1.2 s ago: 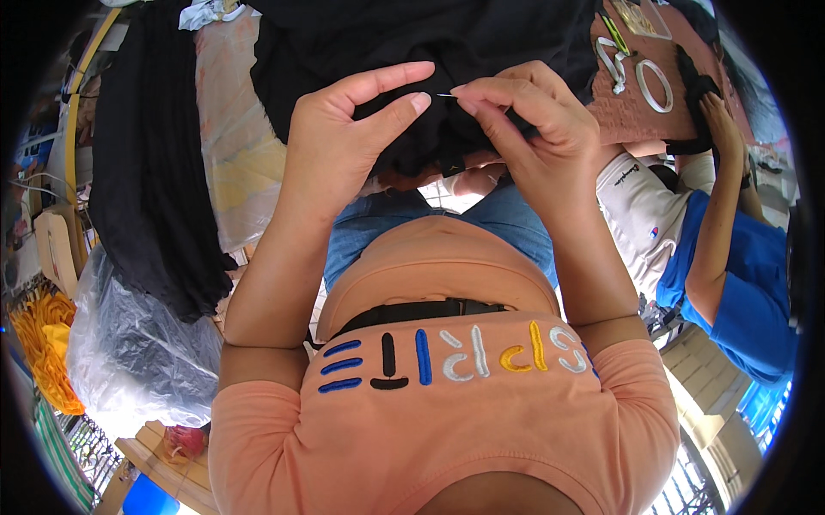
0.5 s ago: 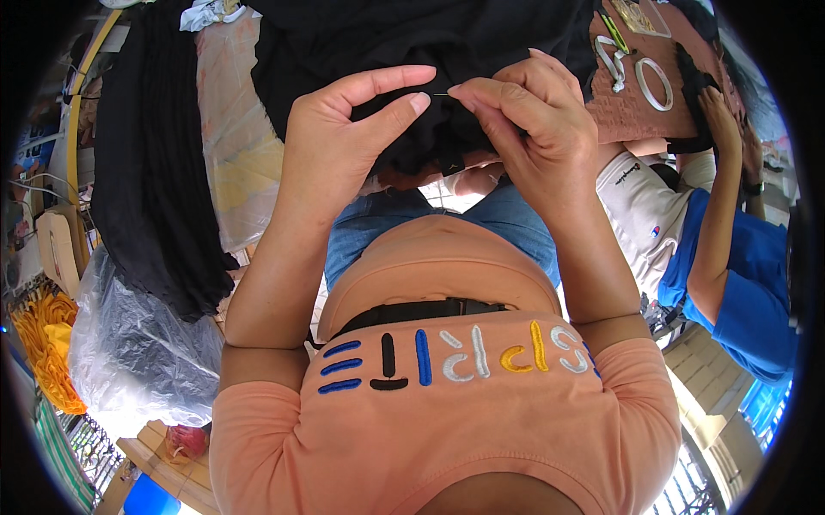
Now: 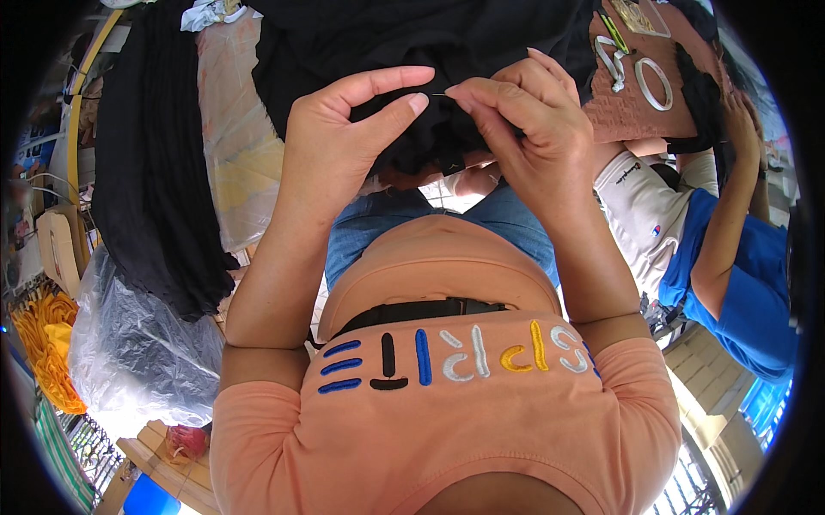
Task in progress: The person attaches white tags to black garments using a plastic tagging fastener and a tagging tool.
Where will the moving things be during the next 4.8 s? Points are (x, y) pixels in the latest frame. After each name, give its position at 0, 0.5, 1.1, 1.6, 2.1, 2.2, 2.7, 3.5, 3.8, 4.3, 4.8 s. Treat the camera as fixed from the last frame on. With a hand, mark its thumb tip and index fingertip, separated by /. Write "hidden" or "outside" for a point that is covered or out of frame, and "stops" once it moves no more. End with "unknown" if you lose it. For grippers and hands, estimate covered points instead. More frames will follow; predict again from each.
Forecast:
left hand: (418, 109)/(420, 77) (425, 100)/(424, 74) (430, 114)/(431, 89) (425, 115)/(430, 91) (424, 120)/(431, 90) (423, 120)/(431, 89) (421, 121)/(432, 89) (424, 122)/(432, 90) (426, 124)/(433, 92) (427, 121)/(431, 87) (425, 105)/(427, 76)
right hand: (472, 104)/(465, 94) (469, 107)/(464, 98) (505, 46)/(498, 41) (494, 48)/(496, 37) (485, 103)/(480, 95) (485, 101)/(478, 92) (486, 102)/(472, 92) (486, 105)/(466, 95) (478, 109)/(464, 99) (465, 105)/(455, 97) (443, 106)/(434, 90)

